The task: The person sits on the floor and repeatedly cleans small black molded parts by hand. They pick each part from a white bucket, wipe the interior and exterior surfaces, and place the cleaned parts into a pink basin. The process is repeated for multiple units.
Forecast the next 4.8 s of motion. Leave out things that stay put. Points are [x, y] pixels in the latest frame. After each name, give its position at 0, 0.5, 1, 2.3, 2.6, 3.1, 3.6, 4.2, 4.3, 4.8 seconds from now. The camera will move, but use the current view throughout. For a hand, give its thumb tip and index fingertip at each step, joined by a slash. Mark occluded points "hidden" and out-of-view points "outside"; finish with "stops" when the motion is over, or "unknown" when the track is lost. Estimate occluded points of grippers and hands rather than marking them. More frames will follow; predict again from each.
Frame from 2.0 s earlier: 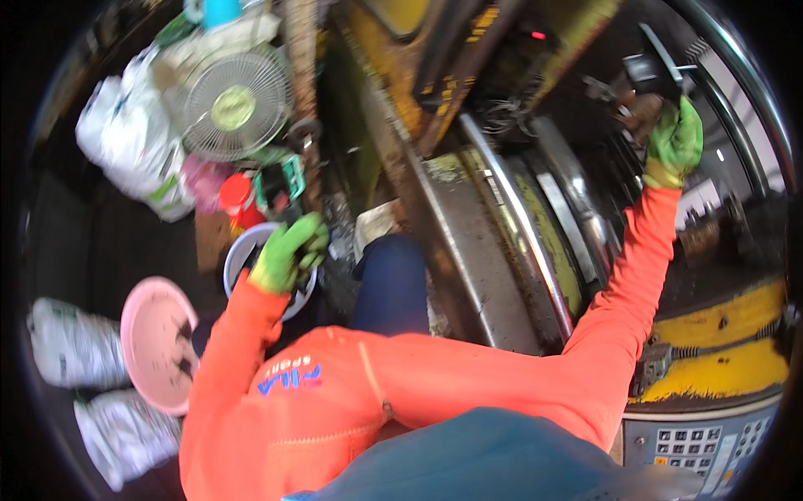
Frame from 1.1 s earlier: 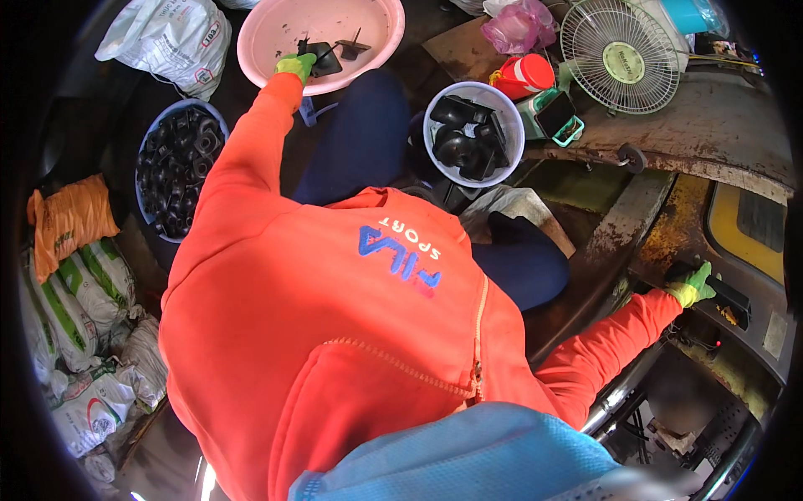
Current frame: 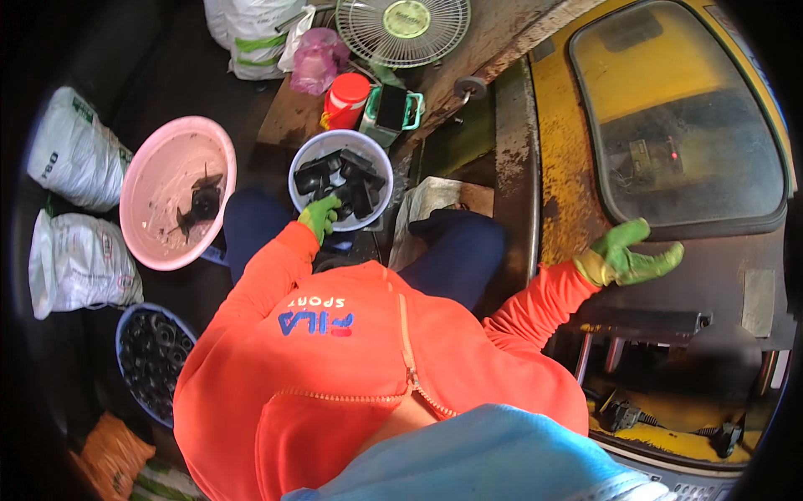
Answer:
yellow sliding machine door with window: [671, 144] [698, 217] [614, 246] stops
small trimming knife: hidden hidden hidden hidden hidden hidden hidden [470, 211] [458, 225] [435, 213]
left hand: [335, 196]/[340, 204] [332, 202]/[337, 209] [313, 206]/[318, 211] [321, 216]/[321, 222] [319, 217]/[320, 223] [319, 217]/[319, 225] [319, 206]/[327, 206] [360, 229]/[355, 223] [337, 208]/[330, 200] [344, 202]/[346, 180]
right hand: [646, 227]/[677, 246] [694, 322]/[710, 327] [689, 329]/[705, 334] [687, 324]/[697, 328] [684, 329]/[697, 327] [682, 325]/[693, 323] [683, 339]/[702, 346] [472, 202]/[461, 192] [470, 202]/[458, 192] [437, 207]/[432, 197]

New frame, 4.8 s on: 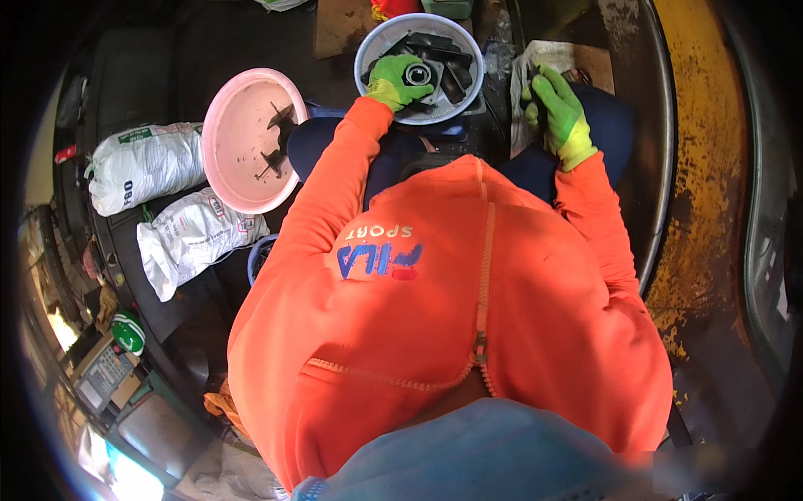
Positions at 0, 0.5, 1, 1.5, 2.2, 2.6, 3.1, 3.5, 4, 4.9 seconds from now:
black plastic horn with square flange: [418, 79] [465, 81] [466, 79] [463, 101] [469, 95] [464, 102] [472, 71] [461, 80] [463, 113] [471, 98]
left hand: [430, 89]/[424, 65] [482, 91]/[452, 51] [485, 85]/[464, 50] [481, 127]/[488, 86] [491, 116]/[487, 64] [482, 129]/[489, 84] [461, 106]/[481, 31] [473, 91]/[460, 45] [481, 138]/[489, 86] [495, 124]/[481, 69]
right hand: [537, 81]/[530, 67] [457, 92]/[461, 61] [444, 99]/[447, 65] [443, 148]/[429, 98] [442, 129]/[433, 84] [451, 138]/[432, 86] [452, 99]/[439, 60] [448, 114]/[448, 60] [448, 154]/[423, 87] [435, 106]/[441, 55]

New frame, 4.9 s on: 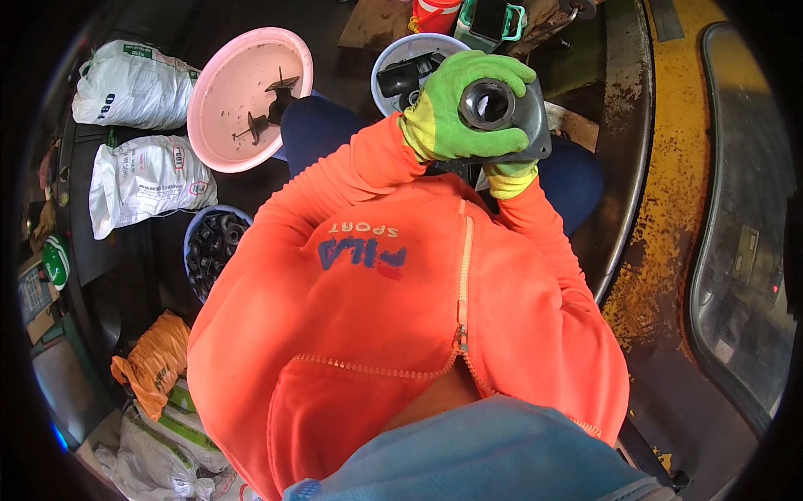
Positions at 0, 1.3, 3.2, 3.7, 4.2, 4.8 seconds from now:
black plastic horn with square flange: [499, 114] [503, 118] [403, 44] [444, 61] [491, 101] [489, 109]
left hand: [510, 141]/[519, 93] [510, 140]/[522, 97] [461, 63]/[464, 32] [423, 38]/[461, 33] [512, 120]/[506, 72] [509, 134]/[515, 86]
right hand: [465, 111]/[484, 74] [463, 119]/[474, 84] [516, 103]/[488, 87] [495, 114]/[492, 91] [462, 109]/[462, 77] [455, 139]/[458, 92]

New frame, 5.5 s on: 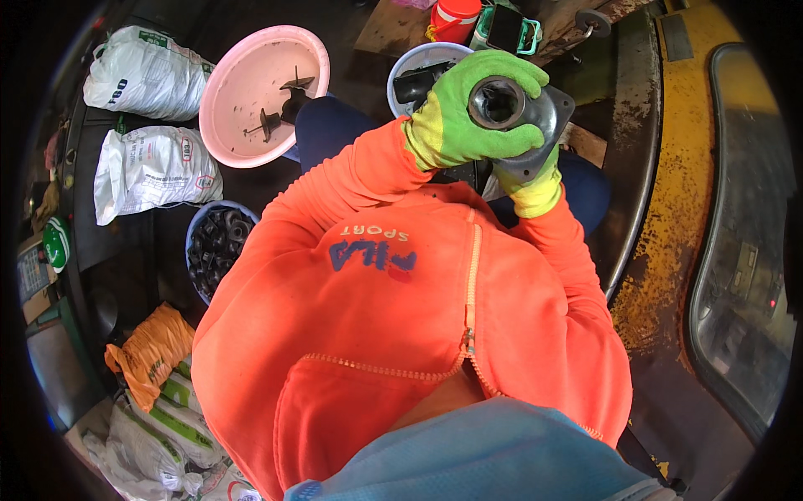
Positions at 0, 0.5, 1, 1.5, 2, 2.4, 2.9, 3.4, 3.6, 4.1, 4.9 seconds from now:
black plastic horn with square flange: [512, 115] [511, 123] [484, 166] [511, 119] [504, 143] [492, 161] [426, 43] [512, 95] [470, 94] [461, 100] [463, 80]
small trimming knife: hidden hidden hidden hidden hidden hidden [537, 111] [566, 111] [524, 94] [507, 102] [496, 108]
left hand: [533, 144]/[535, 97] [526, 151]/[534, 107] [471, 194]/[518, 171] [529, 140]/[526, 96] [507, 172]/[533, 136] [488, 192]/[520, 167] [415, 19]/[464, 14] [451, 65]/[466, 26] [439, 59]/[481, 56] [455, 66]/[483, 62] [454, 81]/[481, 31]
right hand: [474, 128]/[481, 92] [476, 142]/[476, 111] [454, 174]/[465, 123] [480, 113]/[487, 83] [467, 162]/[469, 132] [462, 210]/[446, 149] [550, 108]/[527, 106] [553, 95]/[533, 78] [507, 87]/[507, 75] [510, 107]/[506, 91] [492, 116]/[482, 111]

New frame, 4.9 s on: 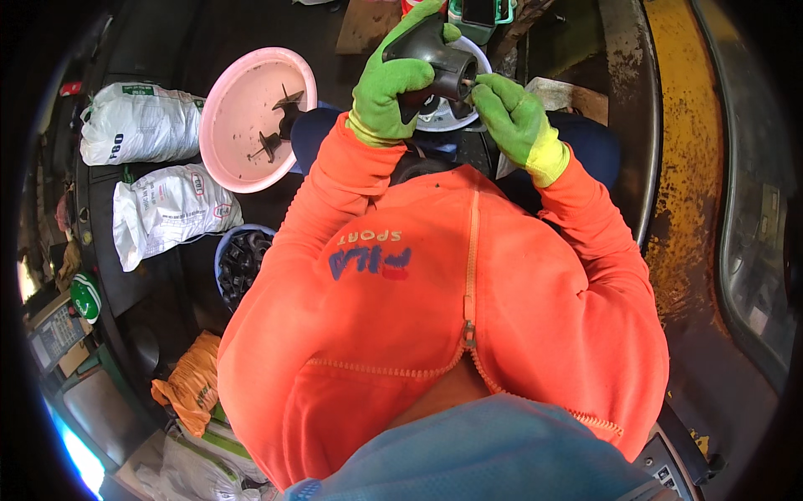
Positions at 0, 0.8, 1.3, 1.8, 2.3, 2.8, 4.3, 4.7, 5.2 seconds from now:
black plastic horn with square flange: [430, 65] [432, 70] [447, 92] [430, 79] [418, 60] [402, 62] [276, 267] hidden hidden
small trimming knife: [477, 85] [491, 116] [478, 94] [478, 74] [471, 89] [468, 131] [529, 93] [516, 57] [534, 55]
left hand: [418, 69]/[438, 10] [436, 92]/[421, 22] [366, 41]/[456, 39] [406, 65]/[446, 32] [399, 70]/[431, 0] [418, 85]/outside [295, 260]/[296, 255] [322, 207]/[327, 208] [428, 103]/[422, 81]
right hand: [474, 94]/[464, 90] [486, 74]/[464, 101] [479, 88]/[467, 81] [480, 82]/[472, 66] [464, 99]/[455, 92] [461, 93]/[433, 109] [520, 69]/[509, 69] [511, 49]/[499, 47] [534, 52]/[527, 43]

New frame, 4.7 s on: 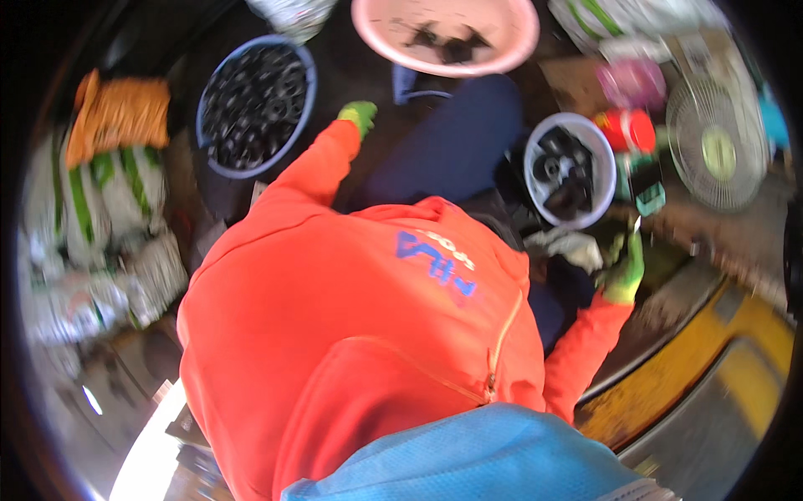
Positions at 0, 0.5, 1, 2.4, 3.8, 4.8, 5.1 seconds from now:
black plastic horn with square flange: [550, 169] [547, 170] [604, 209] [621, 252] [614, 262] [631, 262] [627, 256]
small trimming knife: [631, 240] [638, 253] [616, 232] hidden hidden hidden hidden
left hand: [376, 118]/[377, 123] [545, 175]/[559, 159] [604, 224]/[610, 189] [615, 271]/[637, 258] [605, 277]/[630, 272] [622, 281]/[651, 266] [620, 279]/[644, 263]
right hand: [637, 236]/[631, 223] [643, 254]/[642, 243] [615, 225]/[606, 216] [584, 241]/[617, 218] [571, 248]/[606, 225] [603, 237]/[640, 230] [585, 240]/[622, 222]

